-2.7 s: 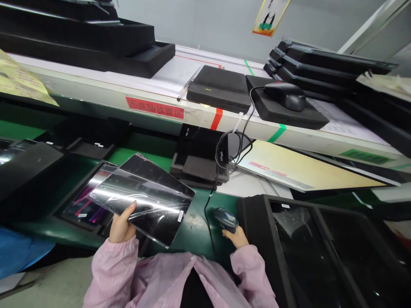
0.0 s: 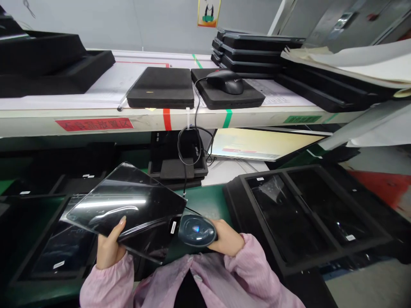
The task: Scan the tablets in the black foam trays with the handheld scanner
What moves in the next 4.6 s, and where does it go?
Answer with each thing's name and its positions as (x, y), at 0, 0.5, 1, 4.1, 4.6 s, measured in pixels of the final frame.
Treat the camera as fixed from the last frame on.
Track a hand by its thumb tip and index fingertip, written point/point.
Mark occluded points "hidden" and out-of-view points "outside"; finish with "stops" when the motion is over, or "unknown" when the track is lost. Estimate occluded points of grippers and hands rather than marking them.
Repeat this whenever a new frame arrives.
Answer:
glossy black tablet with white label: (127, 211) (169, 191) (193, 158) (281, 106) (281, 106)
corded handheld barcode scanner: (198, 231) (214, 214) hidden (217, 216) (217, 216)
black foam tray holding two tablets: (67, 246) (67, 246) (67, 246) (141, 239) (166, 230)
left hand: (126, 215)/(120, 208) (148, 165)/(147, 170) (173, 152)/(169, 154) (191, 239)/(188, 229) (192, 234)/(194, 226)
right hand: (206, 240)/(200, 232) (218, 224)/(216, 215) (212, 196)/(210, 187) unknown

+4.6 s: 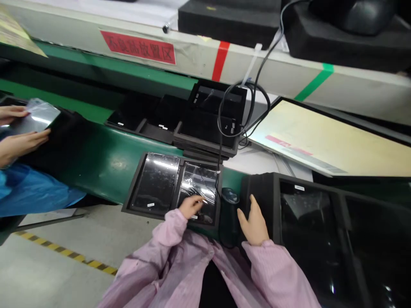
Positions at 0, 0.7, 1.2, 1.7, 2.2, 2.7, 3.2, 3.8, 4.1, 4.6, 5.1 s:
corded handheld barcode scanner: (230, 202) (229, 209) (202, 225) (201, 230) (200, 228) (199, 227) (201, 228) (200, 229) (185, 223) (162, 215) (154, 213)
left hand: (197, 203)/(201, 198) (148, 180)/(140, 181) (141, 180)/(141, 181) (145, 183)/(143, 179) (136, 186)/(131, 184) (137, 186)/(135, 186) stops
right hand: (236, 211)/(246, 196) (225, 215)/(234, 211) (203, 234)/(212, 224) (200, 238)/(210, 228) stops

